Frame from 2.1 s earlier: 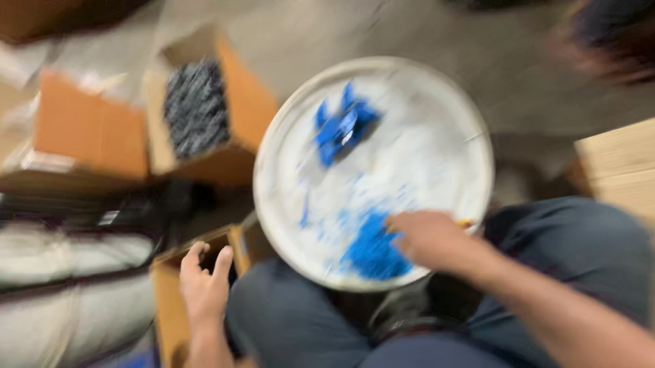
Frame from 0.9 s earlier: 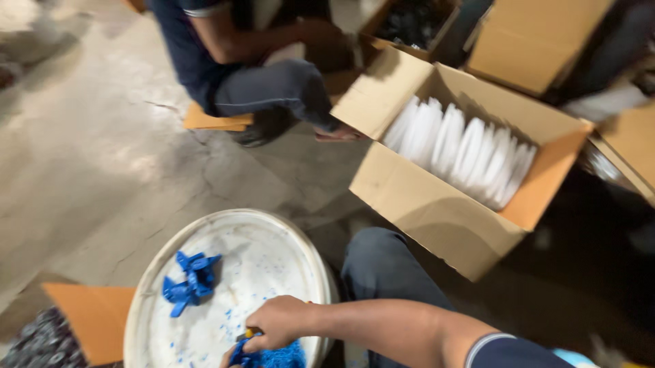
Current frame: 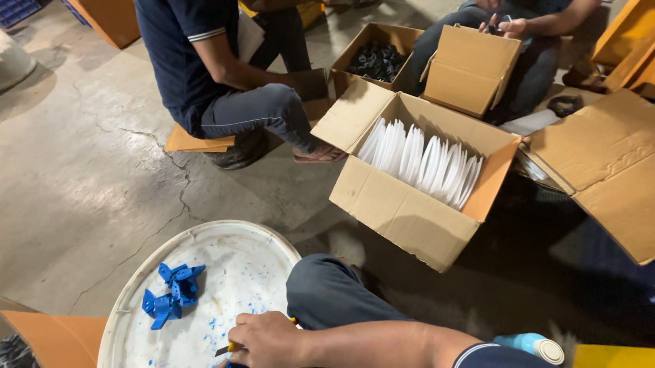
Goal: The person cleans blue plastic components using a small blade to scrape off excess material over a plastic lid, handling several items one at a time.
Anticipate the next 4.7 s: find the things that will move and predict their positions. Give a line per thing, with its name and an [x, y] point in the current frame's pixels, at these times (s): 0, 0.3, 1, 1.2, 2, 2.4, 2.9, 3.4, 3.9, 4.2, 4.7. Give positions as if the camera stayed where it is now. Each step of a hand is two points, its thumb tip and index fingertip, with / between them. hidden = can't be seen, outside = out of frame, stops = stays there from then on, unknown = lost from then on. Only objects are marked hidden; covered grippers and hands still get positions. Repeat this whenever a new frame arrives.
yellow utility knife: [246, 342] [254, 338] [249, 336] [249, 348] [269, 314] [255, 340] [259, 342] [262, 343] [258, 342] [259, 342] [263, 344]
blue plastic component: [233, 364] outside outside outside [261, 347] [260, 358] stops
left hand: [261, 364]/[247, 356] outside outside outside [240, 332]/[235, 331] [237, 340]/[234, 338] [244, 337]/[239, 333] stops
right hand: [232, 361]/[239, 348] [241, 354]/[248, 347] [245, 346]/[241, 340] [237, 367]/[243, 352] [267, 319]/[263, 319] outside/[251, 344] outside/[261, 345] outside/[265, 345] outside/[261, 346] outside/[264, 346] outside/[272, 348]

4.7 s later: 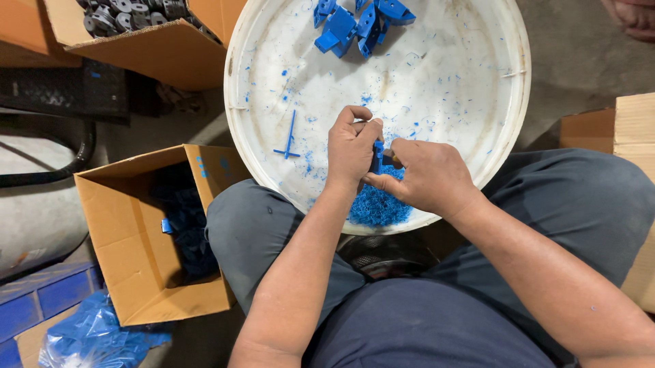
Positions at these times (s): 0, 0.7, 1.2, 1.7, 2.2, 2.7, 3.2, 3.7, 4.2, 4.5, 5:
yellow utility knife: [399, 156] [399, 155] [401, 153] [402, 153] [402, 157] [404, 160] [424, 166] [410, 157] [395, 142] [390, 144] [386, 144]
blue plastic component: [379, 157] [378, 155] [383, 155] [385, 155] [384, 155] [384, 153] [383, 154] [342, 147] [334, 139] stops
left hand: [379, 120]/[373, 117] [378, 121]/[372, 119] [382, 119]/[376, 118] [386, 118]/[379, 116] [385, 118]/[379, 117] [383, 116]/[377, 114] [381, 115]/[375, 116] [339, 112]/[338, 114] [332, 103]/[332, 108] [331, 111]/[332, 107] [330, 116]/[334, 110]
right hand: [366, 181]/[400, 166] [366, 181]/[396, 159] [368, 181]/[402, 158] [369, 181]/[404, 161] [370, 179]/[404, 166] [367, 177]/[404, 167] [370, 178]/[408, 176] [358, 174]/[371, 154] [365, 152]/[375, 137] [362, 151]/[375, 147] [360, 152]/[375, 151]

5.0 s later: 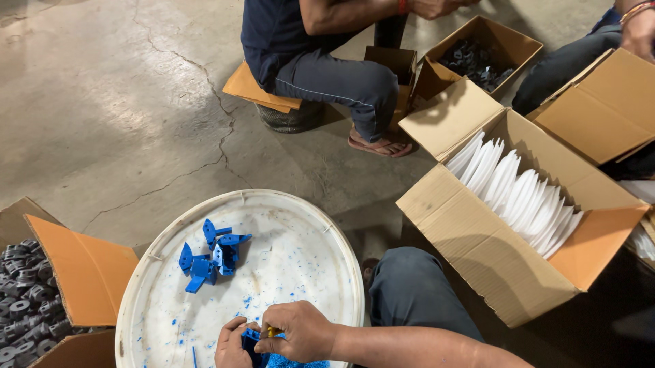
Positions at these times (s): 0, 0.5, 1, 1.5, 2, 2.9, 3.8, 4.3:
yellow utility knife: [275, 329] [280, 333] [277, 337] [275, 346] [276, 344] [278, 343] [277, 335] [281, 309]
blue plastic component: [254, 344] [254, 347] [254, 348] [254, 355] [252, 355] [256, 352] [258, 347] [268, 337]
left hand: [242, 323]/[244, 315] [246, 322]/[246, 320] [252, 322]/[250, 322] [251, 325]/[250, 324] [250, 326]/[248, 325] [253, 326]/[252, 324] [249, 325]/[253, 318] [251, 314]/[264, 319]
right hand: [257, 351]/[271, 340] [258, 361]/[272, 341] outside/[272, 344] outside/[271, 351] outside/[269, 350] outside/[274, 349] [261, 364]/[272, 343] [266, 327]/[272, 315]

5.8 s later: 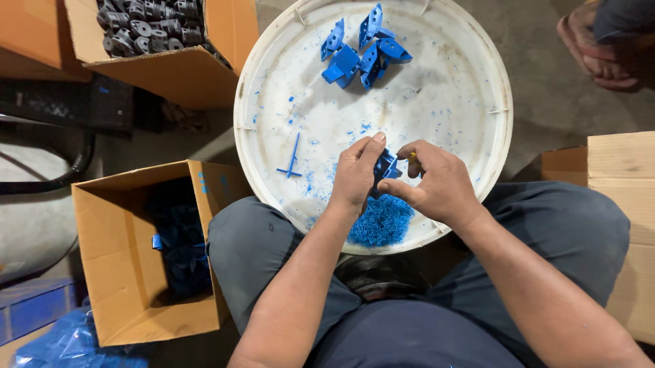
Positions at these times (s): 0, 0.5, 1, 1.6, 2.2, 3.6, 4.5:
yellow utility knife: [413, 158] [410, 162] [411, 160] [411, 163] [410, 164] [408, 183] [404, 174]
blue plastic component: [385, 170] [387, 170] [389, 169] [390, 170] [391, 170] [381, 164] [379, 152]
left hand: [380, 135]/[383, 156] [385, 136]/[388, 156] [386, 136]/[389, 158] [389, 136]/[389, 160] [390, 135]/[390, 161] [376, 134]/[378, 151] [372, 159]/[372, 157]
right hand: [378, 190]/[402, 158] [375, 197]/[405, 166] [375, 199]/[409, 168] [376, 201]/[411, 167] [377, 203]/[412, 169] [380, 186]/[410, 193] [375, 179]/[403, 182]

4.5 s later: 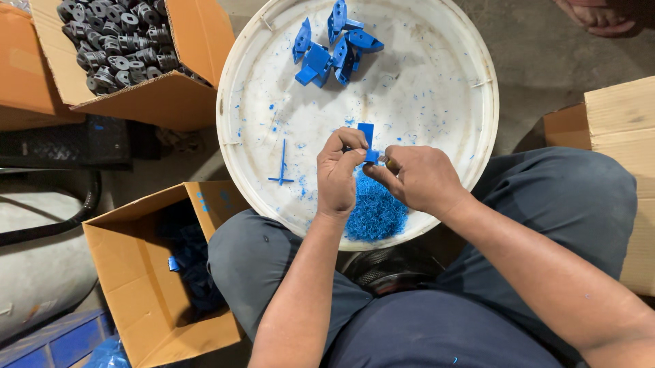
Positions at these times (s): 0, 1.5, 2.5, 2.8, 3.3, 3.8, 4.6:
yellow utility knife: [395, 164] [393, 160] [396, 162] [396, 162] [412, 158] [395, 148] [391, 160]
blue plastic component: [365, 146] [362, 162] [364, 162] [364, 162] [367, 165] [363, 157] [370, 164]
left hand: [360, 155]/[359, 153] [345, 124]/[350, 146] unknown
right hand: [366, 174]/[396, 172] [377, 165]/[375, 162] [374, 171]/[378, 167] [374, 172]/[378, 168] [373, 174]/[376, 160] [389, 150]/[381, 142] [367, 195]/[389, 162]

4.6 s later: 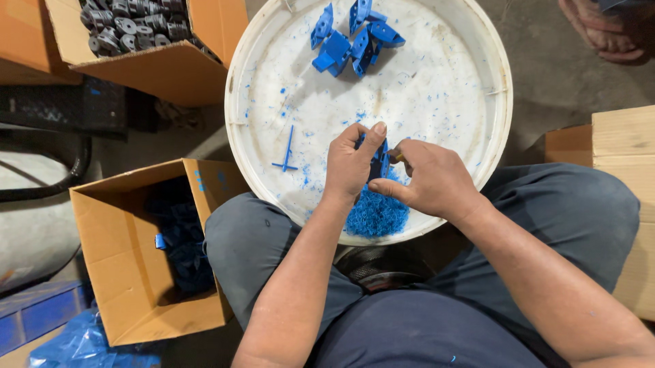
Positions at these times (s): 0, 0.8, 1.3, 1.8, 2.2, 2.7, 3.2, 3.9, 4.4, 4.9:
yellow utility knife: [399, 157] [399, 164] [417, 175] [402, 166] [404, 151] [407, 136] [410, 123] hidden hidden [412, 144]
blue plastic component: [378, 159] [376, 160] [376, 157] [383, 155] [387, 132] [380, 110] [384, 133] [392, 117] [379, 110] [376, 131]
left hand: [381, 126]/[378, 146] [381, 126]/[378, 147] [377, 122]/[376, 142] [379, 129]/[376, 144] [390, 107]/[384, 132] [380, 98]/[374, 112] [380, 105]/[380, 119] [403, 109]/[391, 119] [382, 95]/[379, 98] [364, 119]/[361, 118]
right hand: [372, 190]/[397, 160] [370, 192]/[402, 169] [366, 189]/[397, 180] [379, 186]/[414, 180] [365, 160]/[399, 159] unknown

